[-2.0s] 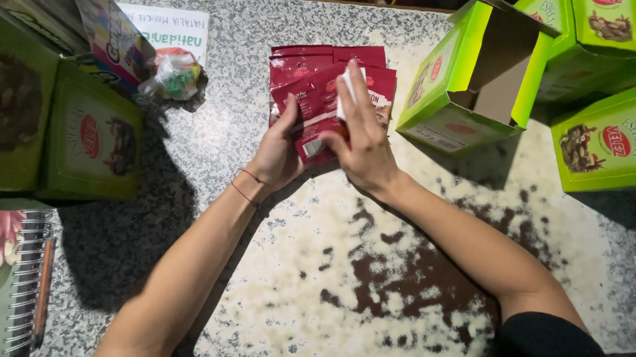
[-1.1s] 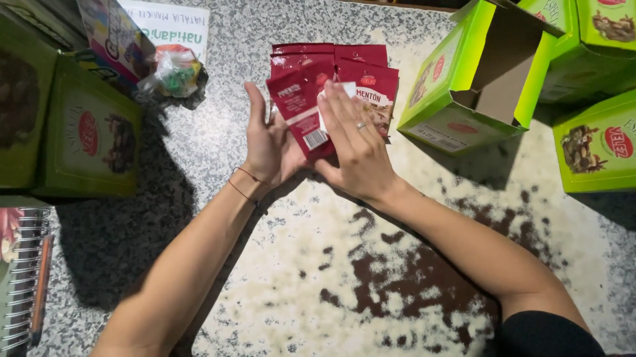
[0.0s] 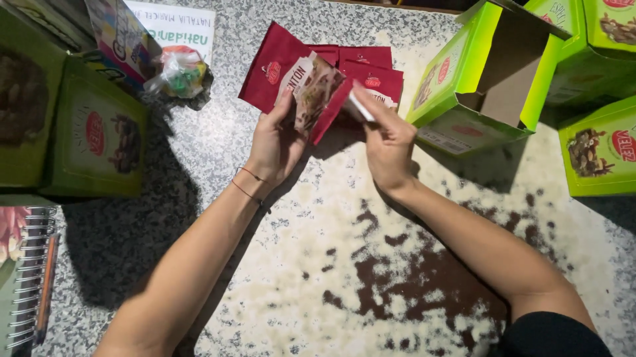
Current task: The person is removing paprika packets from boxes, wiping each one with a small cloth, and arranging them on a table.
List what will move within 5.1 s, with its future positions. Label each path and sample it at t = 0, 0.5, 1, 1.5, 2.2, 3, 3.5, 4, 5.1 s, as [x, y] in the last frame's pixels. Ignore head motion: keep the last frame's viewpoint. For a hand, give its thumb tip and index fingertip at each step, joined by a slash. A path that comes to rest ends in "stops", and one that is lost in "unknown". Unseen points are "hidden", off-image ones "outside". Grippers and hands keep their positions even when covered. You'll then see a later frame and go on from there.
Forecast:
small white cloth: [360, 106] [309, 127] [348, 91] [333, 97] [314, 103] [402, 107] outside [509, 62] [398, 107]
red paprika packet: [296, 83] [305, 84] [304, 93] [315, 91] [340, 106] [353, 139] [544, 61] [491, 97] hidden
red paprika packet: [378, 87] [378, 87] [378, 87] [378, 87] [378, 87] [378, 87] [378, 87] [378, 87] [355, 93]
left hand: [294, 92]/[306, 87] [297, 97]/[307, 101] [300, 96]/[302, 106] [291, 90]/[332, 93] [279, 90]/[335, 99] [310, 105]/[334, 101] [287, 92]/[338, 92] [283, 90]/[338, 93] [330, 124]/[347, 116]
right hand: [355, 113]/[351, 94] [316, 160]/[297, 153] [348, 120]/[333, 102] [300, 165]/[306, 104] [293, 206]/[289, 126] [381, 105]/[389, 97] [634, 29]/[623, 14] [521, 76]/[494, 52] [376, 110]/[367, 83]

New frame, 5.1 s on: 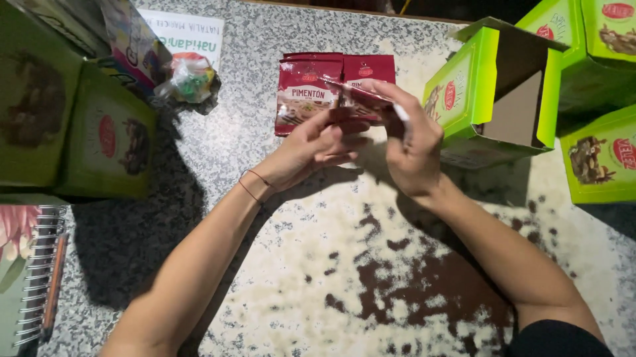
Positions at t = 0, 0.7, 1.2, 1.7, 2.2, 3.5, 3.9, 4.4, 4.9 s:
small white cloth: [400, 113] [357, 120] [352, 102] [318, 142] [331, 118] [359, 111] [342, 129] [387, 133] [383, 113]
red paprika packet: [360, 99] [311, 99] [307, 96] [324, 101] [328, 114] [335, 131] [319, 112] [338, 105] [310, 103]
left hand: [334, 129]/[351, 122] [308, 104]/[320, 99] [308, 98]/[328, 97] [304, 106]/[329, 115] [292, 93]/[339, 98] [313, 108]/[338, 115] [263, 90]/[316, 82] [351, 138]/[339, 108] [310, 113]/[325, 113]
right hand: [379, 116]/[370, 90] [358, 138]/[355, 117] [337, 140]/[321, 126] [324, 157]/[306, 143] [306, 187]/[324, 105] [358, 117]/[353, 86] [316, 164]/[314, 130] [365, 117]/[373, 107] [368, 115]/[368, 99]

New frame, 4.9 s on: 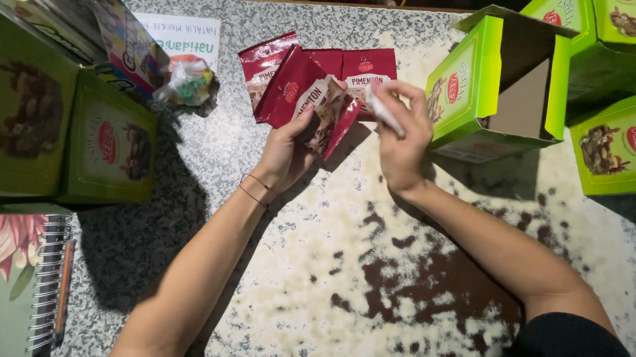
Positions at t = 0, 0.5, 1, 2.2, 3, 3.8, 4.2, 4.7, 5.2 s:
small white cloth: [384, 109] [335, 124] [354, 99] [317, 120] [369, 94] [462, 81] [511, 74] [399, 81] [357, 106]
red paprika packet: [308, 101] [302, 97] [314, 108] [345, 119] [340, 133] [589, 60] hidden hidden hidden
red paprika packet: [265, 71] [265, 71] [265, 71] [265, 71] [265, 71] [265, 71] [265, 71] [265, 71] [302, 71]
left hand: [309, 111]/[325, 110] [308, 99]/[324, 102] [319, 118]/[325, 116] [283, 91]/[322, 108] [320, 112]/[332, 112] [297, 95]/[345, 94] [300, 96]/[344, 97] [306, 101]/[341, 107] [318, 85]/[280, 59]
right hand: [368, 112]/[367, 96] [328, 162]/[320, 154] [356, 122]/[343, 109] [295, 186]/[300, 122] [365, 107]/[358, 82] [634, 23]/outside [498, 85]/[504, 65] [419, 105]/[403, 84] [361, 117]/[349, 111]

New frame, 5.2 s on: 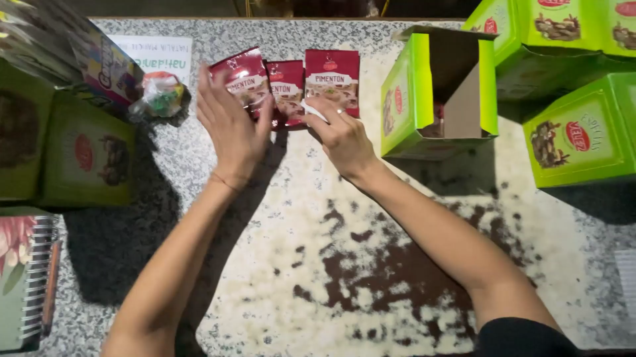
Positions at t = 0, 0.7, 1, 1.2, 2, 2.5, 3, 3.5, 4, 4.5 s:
small white cloth: [313, 111] [311, 98] [330, 90] [330, 92] [296, 102] [275, 128] [284, 108] [276, 110] [314, 85] [293, 108]
red paprika packet: [241, 83] [250, 73] [274, 84] [269, 87] [267, 89] [286, 92] [285, 104] [300, 106] [302, 120] [279, 87]
left hand: [271, 94]/[234, 71] [260, 90]/[254, 64] [267, 84]/[273, 81] [286, 104]/[288, 100] [263, 96]/[280, 94] [268, 103]/[282, 99] [258, 93]/[294, 90] [248, 87]/[303, 99] [275, 101]/[300, 99] [232, 96]/[279, 78]
right hand: [318, 121]/[304, 116] [337, 124]/[306, 93] [345, 111]/[321, 88] [346, 106]/[322, 84] [315, 119]/[293, 98] [278, 152]/[265, 124] [275, 178]/[281, 101] [270, 184]/[276, 107] [323, 109]/[314, 70] [312, 136]/[300, 96]

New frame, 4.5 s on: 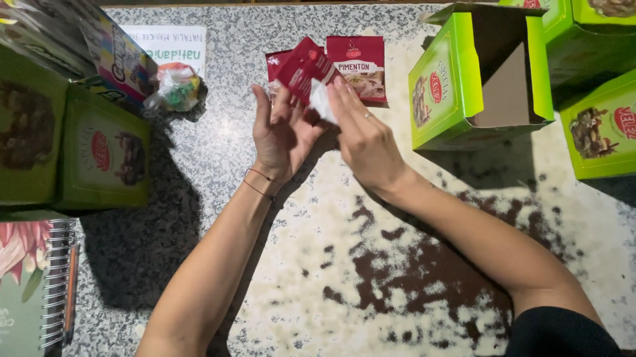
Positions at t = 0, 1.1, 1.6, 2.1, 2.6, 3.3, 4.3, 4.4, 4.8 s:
small white cloth: [322, 100] [299, 138] [337, 85] [312, 102] [300, 120] [319, 91] [425, 62] [437, 58] [486, 45]
red paprika packet: [309, 77] [292, 84] [296, 89] [300, 82] [319, 101] [307, 113] [534, 43] hidden hidden
left hand: [261, 89]/[306, 68] [291, 87]/[318, 87] [300, 96]/[310, 90] [276, 83]/[322, 84] [271, 88]/[318, 86] [289, 85]/[319, 107] [289, 86]/[325, 85] stops
right hand: [342, 130]/[331, 87] [313, 147]/[302, 142] [349, 106]/[333, 93] [303, 144]/[304, 99] [307, 143]/[298, 111] [299, 146]/[319, 83] [629, 2]/[623, 3] unknown

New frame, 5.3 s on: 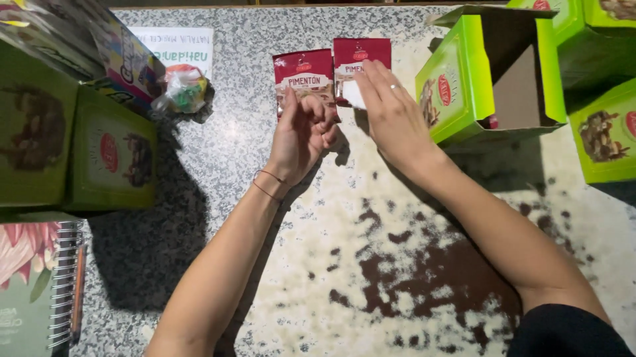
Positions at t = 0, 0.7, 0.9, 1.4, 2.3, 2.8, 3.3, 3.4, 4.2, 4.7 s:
small white cloth: [353, 93] [374, 97] [370, 90] [318, 140] [330, 102] [331, 102] [313, 108] [319, 99] [313, 116] [385, 105]
red paprika packet: [362, 69] [317, 95] [300, 87] [303, 88] [304, 97] [318, 97] [337, 106] [340, 108] [308, 93] [327, 82]
left hand: [290, 87]/[319, 119] [329, 108]/[340, 103] [317, 98]/[326, 89] [312, 103]/[319, 99] [311, 96]/[330, 88] [282, 87]/[332, 88] [276, 88]/[340, 91] [272, 92]/[339, 95] [267, 86]/[310, 70] [310, 109]/[307, 88]
right hand: [385, 104]/[358, 71] [351, 102]/[347, 109] [364, 96]/[358, 96] [318, 145]/[310, 128] [337, 118]/[331, 99] [326, 130]/[314, 107] [310, 149]/[296, 125] [311, 142]/[298, 115] [310, 147]/[310, 112] [357, 103]/[357, 87]

